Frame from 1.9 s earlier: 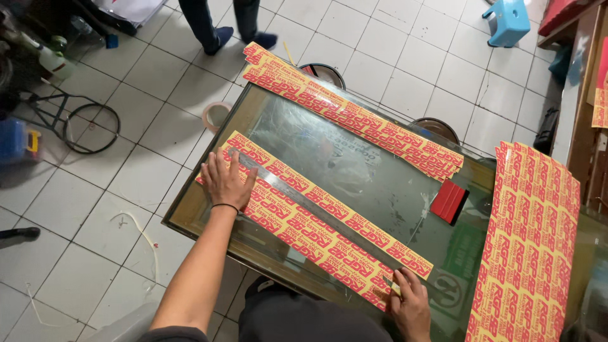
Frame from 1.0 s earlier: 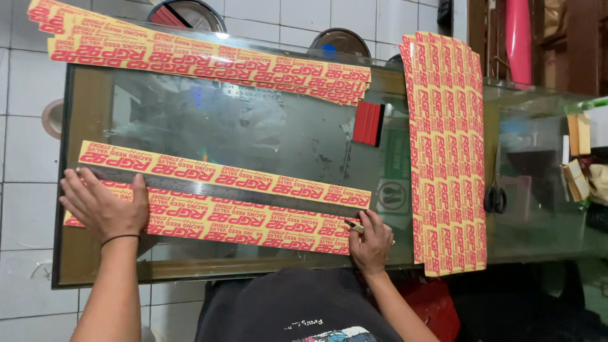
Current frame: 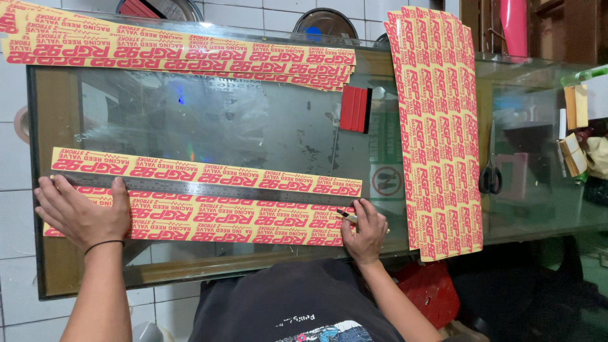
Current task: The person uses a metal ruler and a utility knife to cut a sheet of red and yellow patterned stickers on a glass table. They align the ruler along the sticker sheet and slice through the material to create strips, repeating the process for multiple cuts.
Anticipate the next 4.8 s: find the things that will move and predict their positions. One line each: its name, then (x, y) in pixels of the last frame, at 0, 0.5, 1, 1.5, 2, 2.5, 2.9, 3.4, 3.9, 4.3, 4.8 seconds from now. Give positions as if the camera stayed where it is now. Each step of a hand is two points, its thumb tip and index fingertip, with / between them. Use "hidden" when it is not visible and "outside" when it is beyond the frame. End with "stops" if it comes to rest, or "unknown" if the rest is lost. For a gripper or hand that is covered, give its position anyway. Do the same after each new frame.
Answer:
long metal ruler: (207, 190) (207, 190) (221, 191) (228, 192) (225, 192) (206, 190) (206, 190) (212, 191) (215, 189) (138, 182) (196, 200)
yellow utility knife: (349, 218) (348, 217) (348, 215) (351, 216) (351, 217) (349, 218) (348, 217) (350, 217) (351, 194) (138, 167) (86, 165)
red and yellow sticker sheet: (204, 215) (204, 216) (215, 221) (221, 221) (219, 222) (203, 216) (202, 216) (205, 216) (216, 215) (220, 216) (207, 221)
left hand: (117, 180)/(56, 179) (116, 179)/(55, 177) (113, 183)/(49, 178) (118, 182)/(54, 177) (116, 182)/(52, 177) (114, 183)/(54, 178) (114, 183)/(54, 177) (124, 181)/(53, 175) (151, 183)/(53, 175) (153, 189)/(63, 174) (117, 206)/(65, 175)
right hand: (348, 219)/(354, 203) (348, 220)/(354, 203) (347, 215)/(352, 201) (352, 218)/(356, 204) (350, 217)/(355, 203) (347, 220)/(354, 203) (348, 219)/(354, 203) (349, 218)/(354, 203) (346, 199)/(348, 192) (140, 178)/(135, 163) (96, 171)/(105, 164)

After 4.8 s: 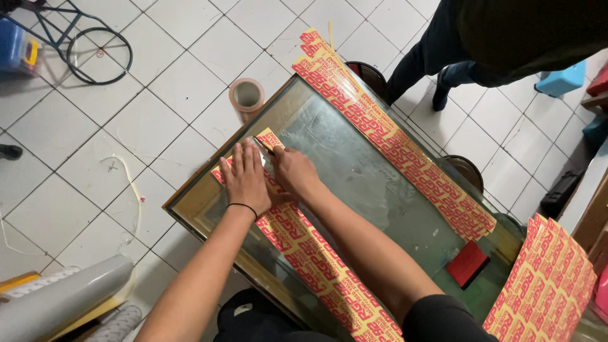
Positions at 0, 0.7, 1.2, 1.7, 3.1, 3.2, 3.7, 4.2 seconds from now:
long metal ruler: (310, 231) (303, 201) (333, 243) (341, 253) (331, 240) (330, 237) (333, 244) (337, 246)
yellow utility knife: (269, 150) (307, 200) (316, 204) (313, 203) (362, 258) (362, 262) (403, 313) outside
red and yellow sticker sheet: (304, 252) (313, 256) (318, 266) (321, 267) (310, 252) (308, 252) (309, 260) (315, 261)
left hand: (258, 189)/(255, 147) (302, 197)/(258, 149) (319, 233)/(291, 199) (317, 236)/(301, 203) (382, 308)/(346, 258) (381, 306)/(344, 257) (384, 302)/(347, 258) (385, 304)/(347, 259)
right hand: (272, 159)/(276, 157) (312, 211)/(314, 204) (326, 213)/(329, 214) (320, 218)/(323, 213) (368, 278)/(370, 268) (372, 279)/(371, 270) (410, 330)/(406, 319) outside

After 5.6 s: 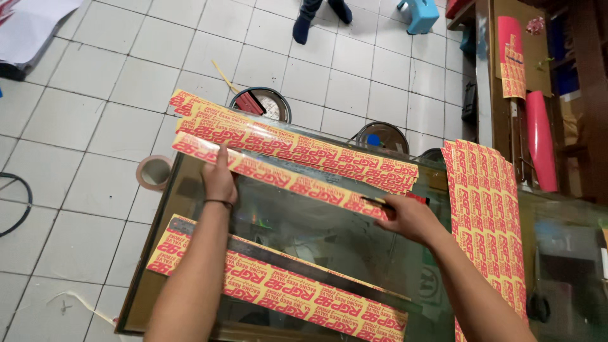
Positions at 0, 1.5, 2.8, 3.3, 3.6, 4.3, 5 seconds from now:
yellow utility knife: (377, 201) (382, 282) (375, 292) (391, 285) (425, 281) (425, 279) (427, 285)
red and yellow sticker strip: (283, 180) (302, 154) stops
left hand: (220, 154)/(224, 156) (311, 292)/(270, 278) (218, 236)/(180, 225) stops
right hand: (377, 223)/(386, 213) (385, 289)/(397, 290) (372, 302)/(370, 288) (382, 300)/(387, 275) (406, 304)/(428, 263) stops

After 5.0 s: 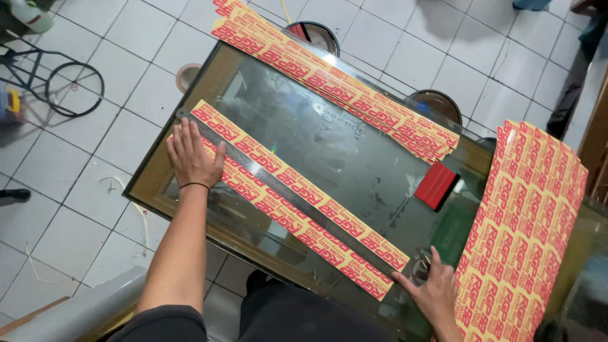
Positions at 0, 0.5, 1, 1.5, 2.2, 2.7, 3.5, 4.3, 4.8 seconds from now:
long metal ruler: (283, 193) (283, 194) (278, 187) (279, 188) (285, 190) (279, 186) (260, 178) (271, 179) (282, 194)
yellow utility knife: (422, 267) (422, 267) (422, 263) (421, 260) (425, 263) (409, 212) (207, 117) (267, 169) (263, 159)
red and yellow sticker sheet: (274, 207) (274, 209) (266, 203) (268, 203) (277, 203) (271, 201) (251, 191) (265, 198) (279, 212)
left hand: (223, 144)/(192, 121) (222, 145)/(191, 122) (221, 145)/(190, 122) (219, 144)/(188, 121) (225, 142)/(193, 121) (245, 158)/(192, 120) (214, 162)/(187, 118) (243, 157)/(194, 124) (271, 195)/(241, 160)
right hand: (395, 276)/(435, 247) (393, 275)/(432, 248) (392, 273)/(430, 246) (391, 273)/(429, 244) (395, 272)/(434, 246) (405, 224)/(401, 221) (214, 125)/(224, 130) (270, 177)/(277, 177) (272, 177)/(281, 171)

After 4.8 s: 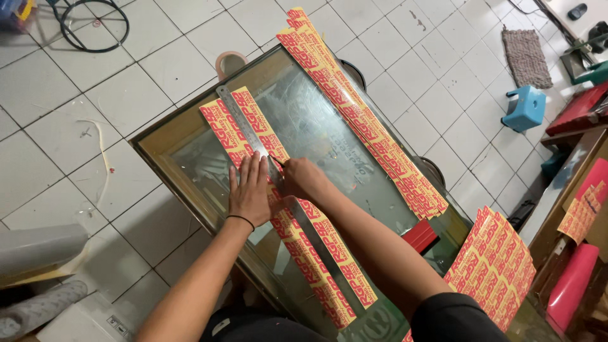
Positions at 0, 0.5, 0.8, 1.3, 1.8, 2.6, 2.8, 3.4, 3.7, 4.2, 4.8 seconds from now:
long metal ruler: (290, 201) (285, 192) (290, 204) (288, 196) (283, 193) (303, 224) (307, 225) (308, 231) (308, 231) (308, 231) (304, 227)
yellow utility knife: (279, 163) (294, 192) (318, 232) (314, 219) (320, 233) (342, 267) (340, 263) (340, 263) (342, 264) (340, 263) (351, 284)
red and yellow sticker sheet: (280, 217) (276, 216) (280, 220) (271, 204) (268, 201) (270, 208) (274, 208) (277, 216) (278, 216) (278, 218) (273, 215)
left hand: (278, 199)/(265, 156) (295, 205)/(265, 162) (299, 205)/(267, 164) (330, 264)/(302, 218) (318, 254)/(302, 218) (346, 306)/(322, 258) (349, 307)/(326, 259) stops
right hand: (281, 182)/(290, 180) (298, 202)/(301, 204) (322, 245)/(324, 244) (323, 234)/(325, 232) (324, 249)/(325, 247) (346, 281)/(348, 280) (341, 286)/(346, 277) (347, 278)/(347, 278) (349, 279)/(347, 280) (344, 278)/(345, 276) (352, 304)/(354, 298)

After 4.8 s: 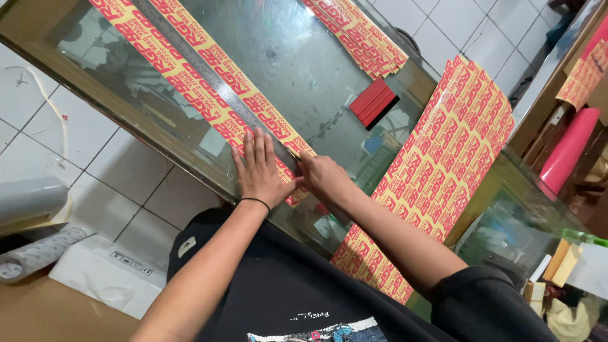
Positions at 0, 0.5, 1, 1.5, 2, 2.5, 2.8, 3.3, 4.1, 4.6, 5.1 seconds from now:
long metal ruler: (243, 112) (244, 110) (231, 96) (228, 93) (222, 91) (227, 98) stops
yellow utility knife: (295, 155) (335, 199) (310, 144) (301, 126) (298, 90) (359, 32) (356, 13) (385, 24) outside (413, 12) (418, 0)
red and yellow sticker sheet: (199, 100) (202, 97) (192, 88) (196, 87) (190, 87) stops
red and yellow sticker strip: hidden (234, 78) (220, 62) (212, 55) (181, 9) outside outside outside outside stops
left hand: (306, 183)/(268, 137) (306, 181)/(270, 137) (291, 175)/(267, 136) (265, 170)/(269, 137) (219, 71)/(235, 92) outside outside outside (297, 9)/outside stops
right hand: (296, 174)/(301, 170) (342, 215)/(342, 209) (305, 158)/(317, 150) (291, 145)/(305, 147) (287, 106)/(283, 104) (349, 57)/(368, 37) (344, 35)/(362, 18) (380, 38)/(387, 23) (432, 7)/(434, 6) (407, 27)/(408, 33) (407, 11)/(406, 14)

